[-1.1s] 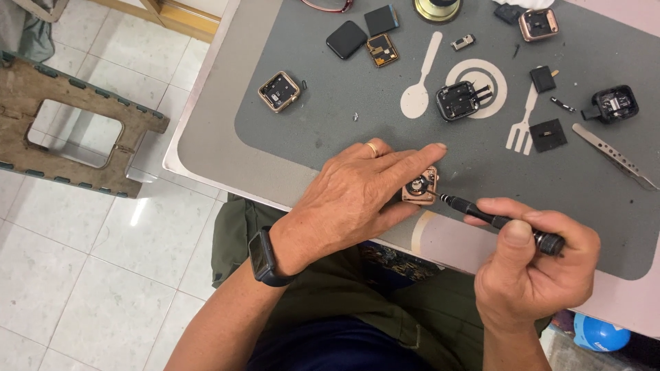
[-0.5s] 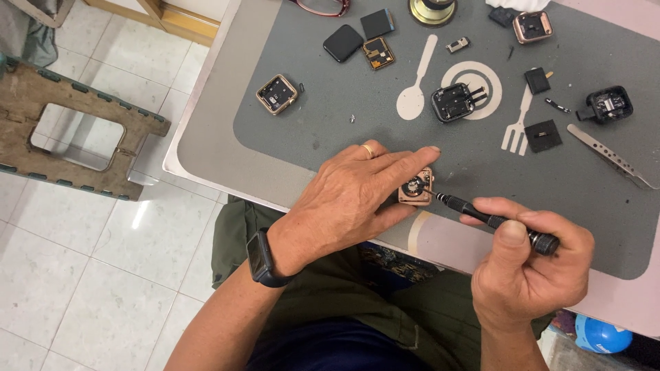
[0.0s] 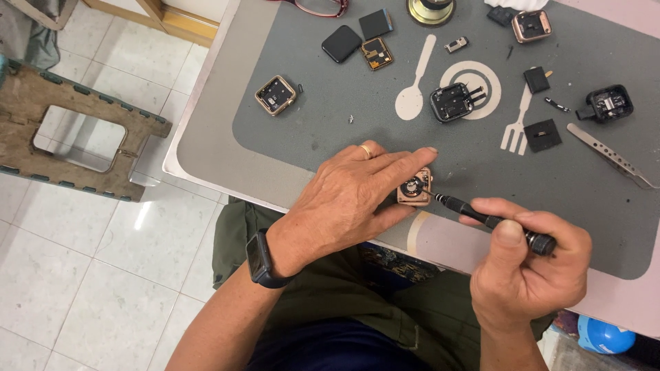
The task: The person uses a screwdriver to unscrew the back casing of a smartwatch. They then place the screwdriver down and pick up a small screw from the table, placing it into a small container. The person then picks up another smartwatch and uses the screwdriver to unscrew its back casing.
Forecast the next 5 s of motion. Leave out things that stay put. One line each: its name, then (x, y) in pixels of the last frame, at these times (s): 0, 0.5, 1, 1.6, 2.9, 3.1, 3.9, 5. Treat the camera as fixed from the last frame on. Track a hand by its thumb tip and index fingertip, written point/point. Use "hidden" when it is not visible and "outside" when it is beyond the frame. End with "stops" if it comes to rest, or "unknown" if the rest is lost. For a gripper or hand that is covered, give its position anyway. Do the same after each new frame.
right hand: (514, 215)/(526, 218) (509, 219)/(523, 215) (504, 217)/(521, 213) (503, 219)/(520, 214) (500, 217)/(517, 211) (498, 217)/(514, 211) (504, 219)/(520, 213) (505, 219)/(522, 214)

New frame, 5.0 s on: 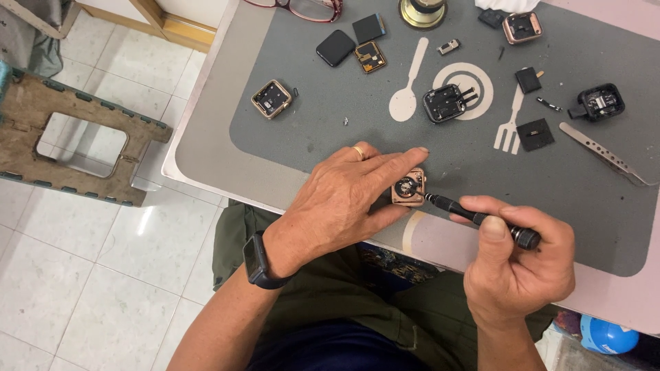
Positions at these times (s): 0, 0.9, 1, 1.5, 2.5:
black precision screwdriver: (477, 217) (497, 216) (499, 213) (587, 234) (620, 233)
rose gold smartwatch casing with round sensor: (408, 188) (410, 188) (409, 188) (452, 174) (517, 72)
left hand: (410, 205)/(421, 154) (409, 206)/(423, 151) (407, 206)/(425, 154) (444, 193)/(486, 130) (500, 77)/outside
right hand: (495, 217)/(512, 212) (535, 212)/(541, 207) (544, 210)/(546, 205) (653, 240)/(643, 229) (618, 238)/(615, 227)

